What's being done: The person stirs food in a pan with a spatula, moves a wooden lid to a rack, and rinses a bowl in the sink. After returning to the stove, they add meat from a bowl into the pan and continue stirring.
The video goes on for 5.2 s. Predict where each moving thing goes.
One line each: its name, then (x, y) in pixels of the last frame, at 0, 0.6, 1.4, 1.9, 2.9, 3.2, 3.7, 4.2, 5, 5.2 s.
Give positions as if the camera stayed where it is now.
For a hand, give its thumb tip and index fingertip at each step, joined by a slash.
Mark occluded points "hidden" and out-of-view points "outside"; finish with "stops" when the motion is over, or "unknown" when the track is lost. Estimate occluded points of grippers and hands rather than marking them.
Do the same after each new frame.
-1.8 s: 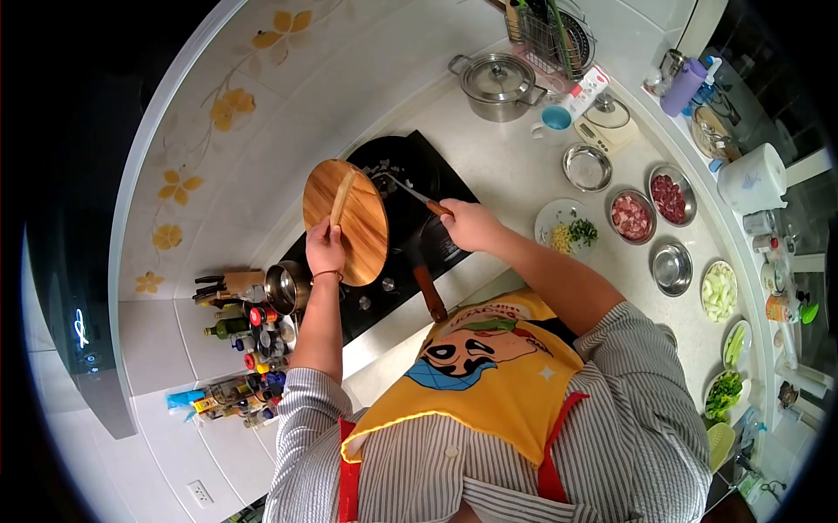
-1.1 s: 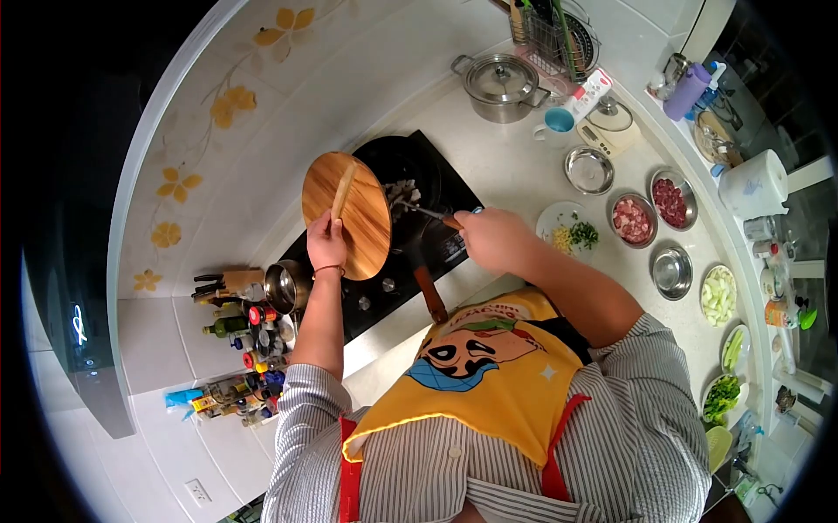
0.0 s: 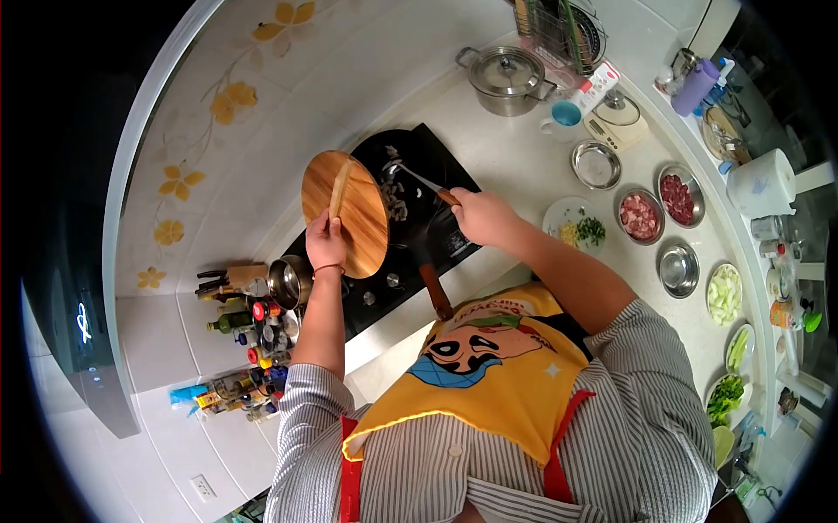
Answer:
metal spatula with wooden handle: (429, 184) (442, 216) (433, 206) (437, 192) (442, 200) (443, 185) (442, 198) (453, 199) (446, 220) (437, 223)
left hand: (336, 219)/(330, 210) (337, 221)/(331, 213) (334, 224)/(327, 216) (334, 221)/(327, 213) (333, 221)/(327, 212) (337, 216)/(331, 207) (342, 215)/(336, 206) stops
right hand: (458, 210)/(457, 200) (483, 232)/(476, 226) (468, 217)/(463, 206) (469, 208)/(467, 205) (480, 212)/(477, 206) (476, 203)/(474, 197) (476, 213)/(473, 206) (488, 214)/(485, 208) (481, 245)/(475, 228) (473, 249)/(471, 239)

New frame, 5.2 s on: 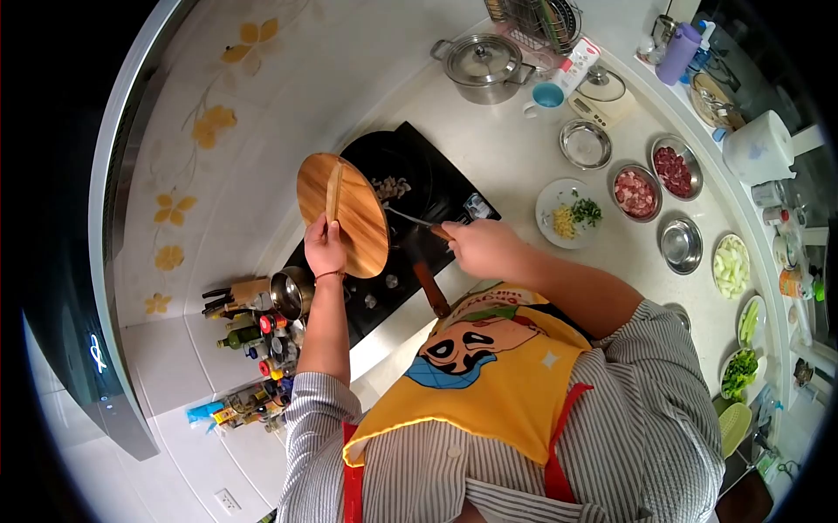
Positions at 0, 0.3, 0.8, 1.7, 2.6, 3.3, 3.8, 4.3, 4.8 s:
round wooden lid: (343, 214) (342, 216) (343, 216) (338, 218) (338, 217) (316, 230) (303, 242) (310, 234) (318, 229)
metal spatula with wooden handle: (420, 222) (406, 217) (407, 207) (436, 213) (441, 217) (415, 219) (381, 229) (409, 200) (406, 219)
left hand: (333, 222)/(327, 213) (332, 223)/(326, 214) (335, 223)/(330, 213) (328, 226)/(323, 217) (329, 225)/(322, 216) (306, 241)/(297, 233) (296, 254)/(288, 246) (303, 246)/(295, 236) (309, 239)/(302, 229)
right hand: (459, 246)/(457, 235) (444, 242)/(430, 221) (451, 235)/(432, 212) (466, 245)/(464, 225) (480, 248)/(475, 224) (460, 250)/(452, 227) (430, 242)/(410, 226) (453, 222)/(450, 205) (452, 237)/(446, 218)

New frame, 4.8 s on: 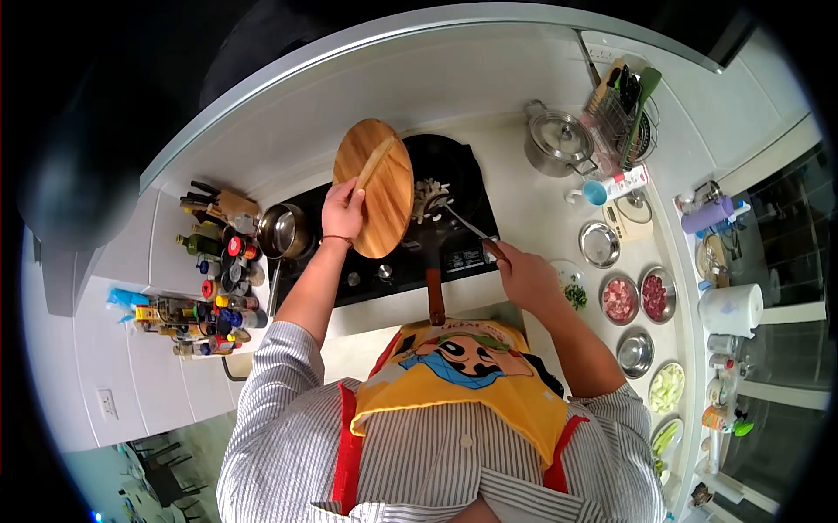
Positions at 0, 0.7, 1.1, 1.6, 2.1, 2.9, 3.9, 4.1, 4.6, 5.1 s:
round wooden lid: (373, 188) (376, 190) (374, 193) (382, 197) (387, 196) (393, 206) (393, 221) (395, 222) (399, 222) (404, 222)
metal spatula with wooden handle: (471, 228) (441, 224) (439, 213) (478, 220) (488, 236) (477, 248) (465, 261) (467, 259) (462, 252) (462, 252)
left hand: (361, 192)/(358, 179) (363, 194)/(361, 182) (362, 198)/(360, 185) (370, 200)/(369, 188) (375, 200)/(374, 187) (381, 211)/(379, 198) (382, 226)/(376, 211) (385, 226)/(378, 212) (387, 225)/(382, 210) (391, 227)/(388, 216)
right hand: (503, 262)/(502, 245) (475, 265)/(470, 243) (477, 257)/(468, 232) (506, 260)/(507, 242) (521, 277)/(520, 259) (506, 292)/(508, 273) (493, 318)/(498, 300) (493, 318)/(498, 298) (495, 313)/(500, 289) (492, 315)/(500, 287)

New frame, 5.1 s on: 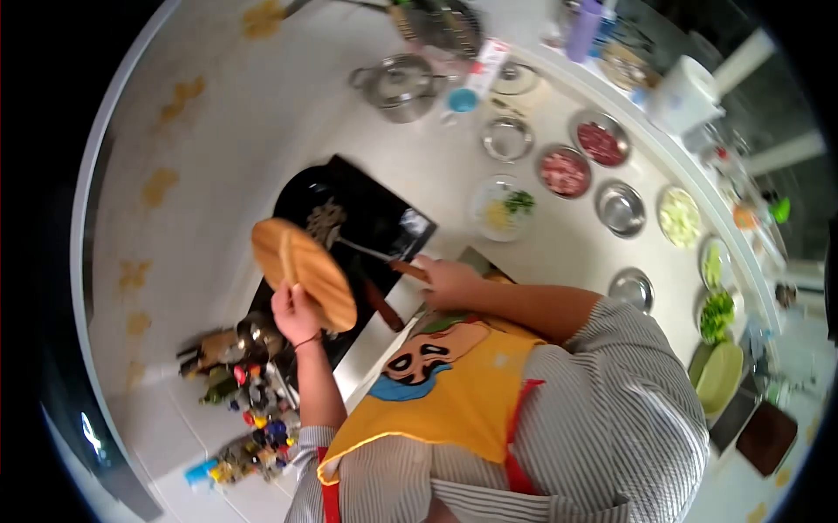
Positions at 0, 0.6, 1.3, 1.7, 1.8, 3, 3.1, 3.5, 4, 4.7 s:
round wooden lid: (304, 275) (289, 299) (294, 339) (299, 338) (302, 336) (697, 364) (709, 372) (723, 383) (689, 400) (636, 411)
shallow steel bowl: (507, 139) (507, 139) (505, 139) (506, 132) (508, 135) (711, 403) (703, 393) (715, 388) stops
small steel bowl: (631, 290) (631, 290) (631, 290) (631, 290) (631, 290) (631, 290) (631, 290) (631, 290) (631, 290) (692, 339)
left hand: (297, 287)/(290, 280) (284, 313)/(274, 307) (292, 355)/(280, 344) (295, 354)/(284, 343) (296, 353)/(286, 343) (697, 378)/(698, 357) (709, 385)/(712, 364) (723, 394)/(725, 375) (686, 415)/(688, 400) (632, 428)/(630, 414)
right hand: (427, 292)/(420, 261) (423, 290)/(419, 245) (512, 158)/(508, 160) (509, 153)/(506, 154) (510, 157)/(509, 159) (718, 410)/(711, 415) (711, 402)/(704, 405) (715, 394)/(710, 391) (767, 363)/(764, 363) (707, 341)/(705, 339)

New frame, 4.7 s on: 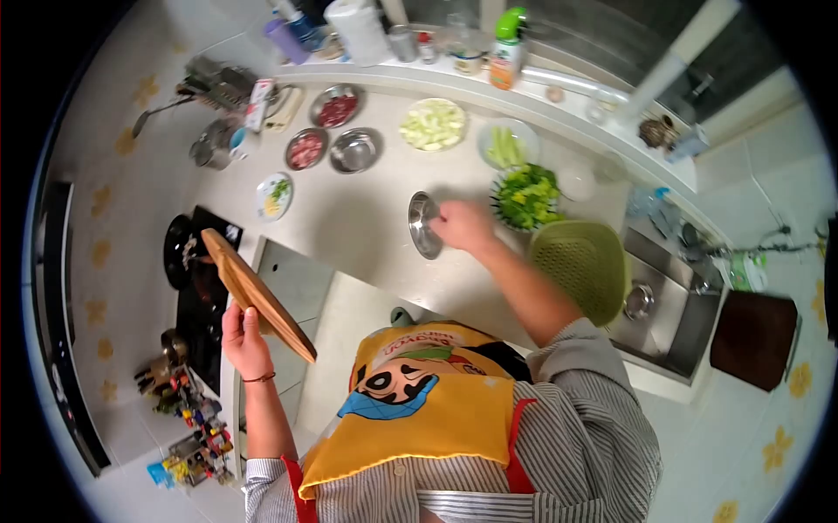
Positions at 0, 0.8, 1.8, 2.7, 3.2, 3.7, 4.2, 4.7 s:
round wooden lid: (257, 295) (363, 236) (249, 316) (306, 249) (390, 245) (320, 286) (239, 339) (180, 358)
small steel bowl: (426, 225) (615, 312) hidden hidden (622, 277) hidden hidden hidden
deep steel bowl: (354, 150) (354, 150) (354, 150) (626, 206) (622, 320) hidden hidden hidden
left hand: (249, 310)/(243, 296) (350, 249)/(344, 227) (242, 334)/(233, 323) (292, 263)/(286, 249) (371, 259)/(368, 236) (309, 306)/(301, 293) (240, 356)/(231, 348) (182, 370)/(178, 366)
right hand: (439, 218)/(449, 218) (627, 309)/(622, 312) (382, 175)/(387, 181) (643, 236)/(642, 247) (633, 324)/(628, 325) (653, 296)/(656, 294) (380, 326)/(379, 322) (212, 266)/(202, 245)

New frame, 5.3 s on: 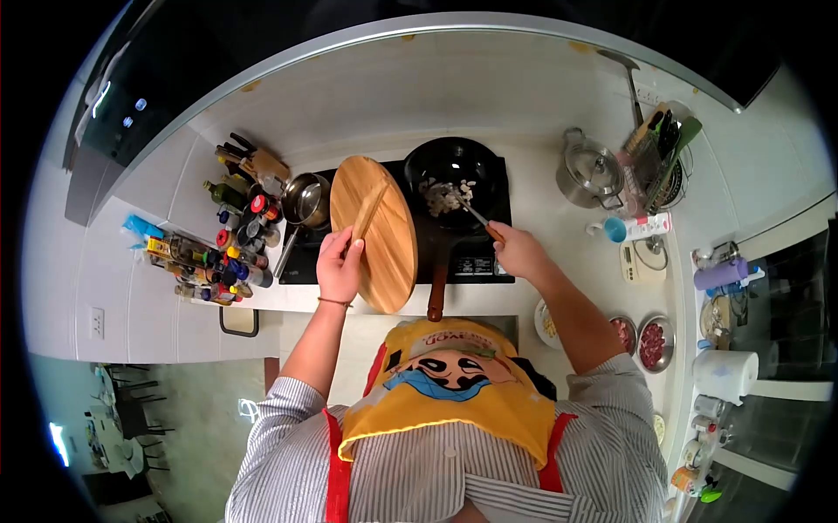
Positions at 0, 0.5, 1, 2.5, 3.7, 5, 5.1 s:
round wooden lid: (373, 234) (399, 205) hidden (408, 202) (406, 201) (419, 186) (419, 187)
metal spatula with wooden handle: (479, 217) (507, 210) (511, 215) (514, 218) (508, 198) (521, 214) (523, 220)
left hand: (359, 242)/(354, 228) (385, 210)/(381, 196) unknown
right hand: (500, 239)/(495, 220) (527, 242)/(521, 231) (535, 245)/(528, 237) (544, 248)/(536, 243) (525, 225)/(520, 215) (537, 247)/(532, 244) (543, 253)/(540, 255)

